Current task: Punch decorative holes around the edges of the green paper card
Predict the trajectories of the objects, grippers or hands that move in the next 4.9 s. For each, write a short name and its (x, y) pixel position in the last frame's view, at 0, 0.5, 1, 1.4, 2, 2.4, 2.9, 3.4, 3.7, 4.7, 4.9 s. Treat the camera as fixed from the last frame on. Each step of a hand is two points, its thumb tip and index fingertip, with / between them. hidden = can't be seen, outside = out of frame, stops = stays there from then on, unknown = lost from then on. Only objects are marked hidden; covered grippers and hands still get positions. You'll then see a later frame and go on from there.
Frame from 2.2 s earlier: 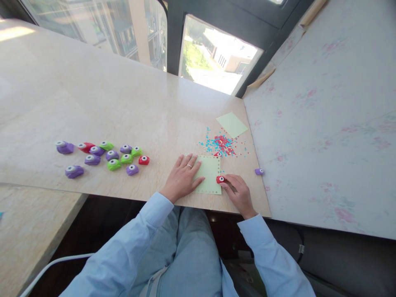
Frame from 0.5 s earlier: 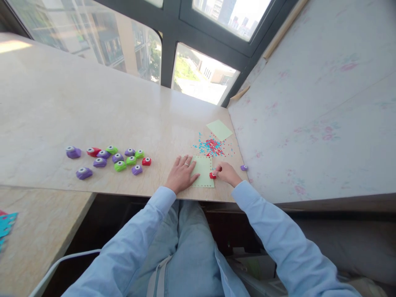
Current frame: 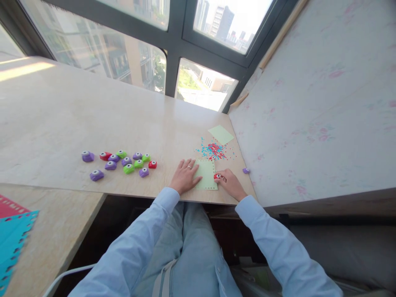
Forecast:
red craft punch: (217, 177) (226, 175) (219, 176) (194, 172) (191, 173) (178, 171) (174, 170) stops
left hand: (201, 177)/(198, 166) (200, 178)/(199, 167) (197, 171)/(197, 165) (195, 175)/(195, 167) (193, 178)/(193, 171) (182, 173)/(181, 172) (175, 172)/(173, 167) (207, 194)/(209, 184) (216, 193)/(213, 180) (216, 186)/(212, 176) (219, 188)/(212, 176)
right hand: (217, 180)/(214, 176) (226, 176)/(224, 173) (219, 178)/(216, 172) (197, 175)/(192, 170) (194, 174)/(188, 171) (217, 170)/(214, 166) (213, 174)/(215, 173) (216, 178)/(215, 178) (217, 183)/(213, 183) stops

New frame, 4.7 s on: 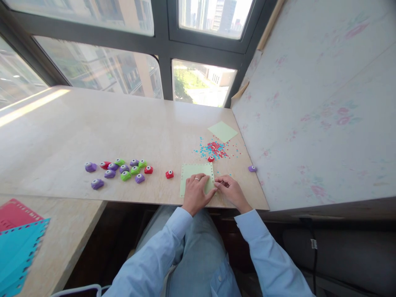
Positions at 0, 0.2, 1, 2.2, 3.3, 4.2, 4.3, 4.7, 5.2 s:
green card with punched edges: (197, 180) (197, 180) (197, 180) (197, 180) (198, 178) (189, 169) stops
left hand: (216, 189)/(210, 178) (218, 191)/(211, 178) (209, 185)/(209, 188) (207, 184)/(208, 186) (206, 186)/(207, 187) (170, 177)/(171, 173) stops
right hand: (216, 183)/(214, 182) (216, 183)/(215, 183) (214, 182)/(213, 185) (229, 172)/(226, 179) (212, 180)/(210, 180) (200, 169)/(199, 170) (200, 169)/(198, 170) (201, 172)/(199, 172) (202, 171)/(201, 171)

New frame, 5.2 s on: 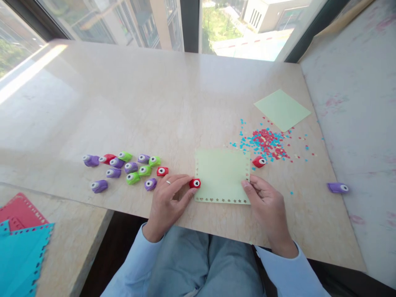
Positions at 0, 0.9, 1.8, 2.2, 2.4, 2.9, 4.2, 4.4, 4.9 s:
left hand: (195, 188)/(194, 180) (195, 189)/(194, 178) (192, 182)/(186, 179) (201, 179)/(182, 197) (200, 179)/(181, 195) (202, 187)/(187, 186) unknown
right hand: (243, 183)/(239, 178) (243, 183)/(242, 179) (242, 182)/(239, 175) (241, 182)/(237, 175) (241, 183)/(237, 177) (242, 183)/(237, 183) (245, 189)/(247, 195) stops

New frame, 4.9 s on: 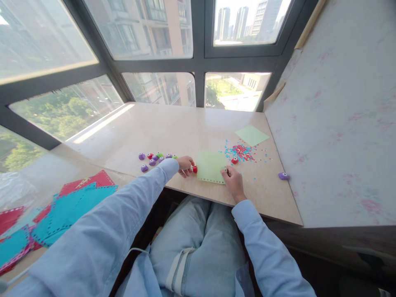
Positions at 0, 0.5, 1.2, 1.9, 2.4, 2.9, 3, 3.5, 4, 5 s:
red craft punch: (195, 169) (196, 169) (190, 165) (187, 159) (192, 173) (193, 178) (193, 179) (193, 180) (194, 180) (181, 171)
left hand: (193, 170)/(194, 166) (196, 172)/(198, 169) (189, 168)/(191, 163) (191, 164)/(188, 157) (192, 176)/(195, 168) (193, 181)/(199, 175) (194, 181)/(199, 175) (195, 183)/(199, 178) (195, 183)/(199, 177) (185, 172)/(180, 169)
right hand: (223, 170)/(226, 176) (223, 170)/(228, 176) (225, 169)/(228, 174) (224, 169)/(228, 163) (214, 178)/(212, 173) (199, 179)/(194, 178) (198, 180)/(194, 179) (199, 180)/(195, 182) (200, 181)/(197, 182) (239, 183)/(243, 185)

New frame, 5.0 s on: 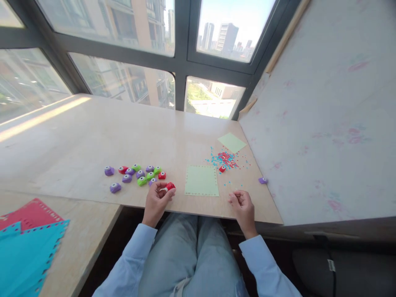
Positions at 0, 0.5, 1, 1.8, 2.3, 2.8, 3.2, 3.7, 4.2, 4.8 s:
red craft punch: (170, 187) (157, 185) stops
purple craft punch: (263, 181) (263, 181) (263, 181) (263, 181) (254, 187) (247, 193) (236, 194) (225, 188) stops
left hand: (176, 189)/(168, 185) (156, 188)/(160, 180) (186, 188)/(189, 182) (199, 184)/(199, 177) (199, 184)/(198, 177) (199, 186)/(200, 180) (217, 200)/(217, 187) (216, 195)/(215, 187) (215, 195)/(214, 186) (215, 192)/(215, 188)
right hand: (232, 194)/(234, 194) (231, 196)/(232, 195) (231, 196)/(232, 195) (262, 188)/(267, 179) (256, 187)/(256, 187) (245, 194)/(247, 194) (234, 196)/(235, 194) (226, 189)/(222, 185) (225, 187)/(218, 182) (222, 188)/(220, 183)

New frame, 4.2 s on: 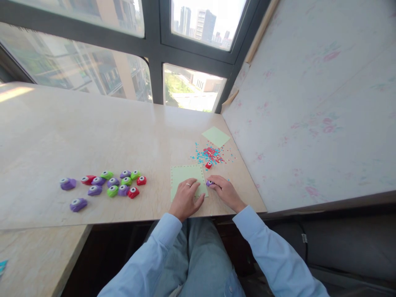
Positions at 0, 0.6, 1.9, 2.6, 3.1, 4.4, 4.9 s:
left hand: (203, 194)/(201, 185) (202, 191)/(202, 187) (202, 193)/(202, 195) (202, 195)/(204, 191) (201, 195)/(203, 182) (200, 193)/(202, 186) (201, 195)/(204, 190)

